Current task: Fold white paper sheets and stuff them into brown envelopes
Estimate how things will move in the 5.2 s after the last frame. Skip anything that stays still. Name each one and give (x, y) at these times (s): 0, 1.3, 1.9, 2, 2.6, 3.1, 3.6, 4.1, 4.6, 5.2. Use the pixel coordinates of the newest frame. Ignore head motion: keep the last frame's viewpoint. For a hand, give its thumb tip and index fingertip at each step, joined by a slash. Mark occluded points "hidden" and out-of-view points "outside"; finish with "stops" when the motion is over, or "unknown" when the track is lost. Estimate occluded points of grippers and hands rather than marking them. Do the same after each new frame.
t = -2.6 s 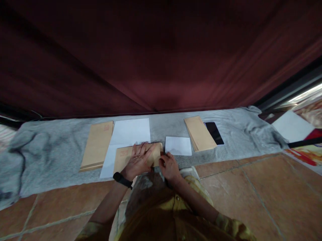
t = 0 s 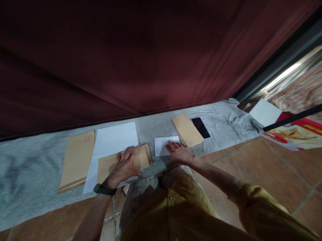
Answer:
folded white paper: (167, 146) (163, 152) (163, 156) (163, 156) (161, 155) (157, 158) (157, 158) (153, 158) hidden hidden
right hand: (172, 154)/(165, 149) (169, 146)/(165, 145) (167, 149)/(163, 148) (167, 149)/(162, 148) (165, 148)/(163, 149) (154, 149)/(153, 149) (163, 157)/(164, 159) (156, 159)/(153, 163) (154, 160)/(152, 165) (154, 161)/(152, 164)

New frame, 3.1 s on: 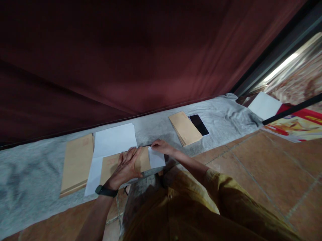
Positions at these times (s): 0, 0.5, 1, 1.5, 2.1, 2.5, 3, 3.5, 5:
brown envelope: (125, 165) (126, 165) (128, 165) (128, 165) (128, 165) (129, 165) (128, 166) (129, 166) (140, 145)
right hand: (153, 149)/(152, 149) (163, 156)/(163, 159) (155, 159)/(153, 163) stops

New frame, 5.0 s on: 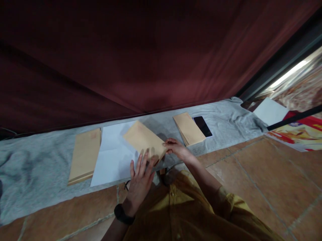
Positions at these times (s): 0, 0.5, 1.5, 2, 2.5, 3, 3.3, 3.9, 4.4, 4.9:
brown envelope: (145, 141) (160, 140) stops
left hand: (152, 172)/(155, 159) (157, 166)/(160, 157) (159, 161)/(160, 158) (158, 160)/(159, 156) (163, 169)/(169, 159) (171, 174)/(172, 159) (171, 174)/(172, 160) (166, 173)/(170, 163) (164, 173)/(168, 159) (160, 174)/(161, 160)
right hand: (163, 145)/(165, 146) (172, 149)/(175, 151) (175, 157)/(172, 155) (173, 154)/(173, 155) (173, 153)/(173, 154) (173, 153)/(174, 154) (173, 153)/(173, 154) (170, 166)/(165, 156) (171, 167)/(167, 156) (176, 164)/(172, 153)

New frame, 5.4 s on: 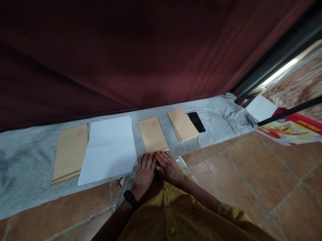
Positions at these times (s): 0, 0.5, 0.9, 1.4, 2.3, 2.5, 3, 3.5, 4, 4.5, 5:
left hand: (153, 168)/(156, 157) (151, 169)/(154, 157) (150, 171)/(151, 158) (163, 169)/(163, 154) (156, 168)/(162, 155) (155, 168)/(160, 156) (155, 167)/(157, 155) (153, 167)/(156, 155) (151, 169)/(156, 156) (151, 168)/(150, 158) (151, 155)/(144, 152)
right hand: (159, 168)/(156, 155) (164, 163)/(160, 152) (167, 161)/(163, 151) (167, 161)/(164, 151) (163, 162)/(160, 151) (164, 162)/(161, 151) (167, 161)/(163, 150) (161, 164)/(159, 152) (163, 163)/(160, 152) (165, 162)/(162, 151) (166, 161)/(162, 151)

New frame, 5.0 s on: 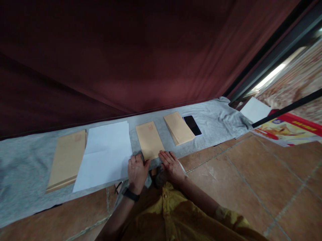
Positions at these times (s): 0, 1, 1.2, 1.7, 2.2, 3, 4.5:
left hand: (148, 159)/(141, 157) (147, 158)/(143, 158) (148, 157)/(143, 157) (149, 157)/(146, 159) (148, 158)/(145, 158) (148, 159)/(143, 158) (154, 155)/(152, 154)
right hand: (162, 165)/(159, 155) (163, 166)/(159, 155) (163, 166)/(159, 155) (161, 166)/(157, 156) (157, 168)/(154, 157) (161, 167)/(157, 155) (164, 158)/(157, 150)

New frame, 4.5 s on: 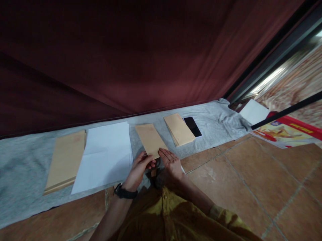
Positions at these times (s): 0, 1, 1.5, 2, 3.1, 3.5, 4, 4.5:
left hand: (154, 156)/(153, 155) (160, 161)/(159, 161) (154, 160)/(151, 162) (152, 159)/(149, 150) (149, 162)/(154, 152) (147, 164)/(152, 154) (155, 162)/(160, 153) (156, 161)/(160, 153)
right hand: (164, 160)/(157, 152) (162, 156)/(163, 159) (166, 155)/(168, 156) (165, 154)/(166, 157) (165, 153)/(167, 157) (165, 153)/(168, 156) (165, 152)/(168, 155) (167, 153)/(168, 153)

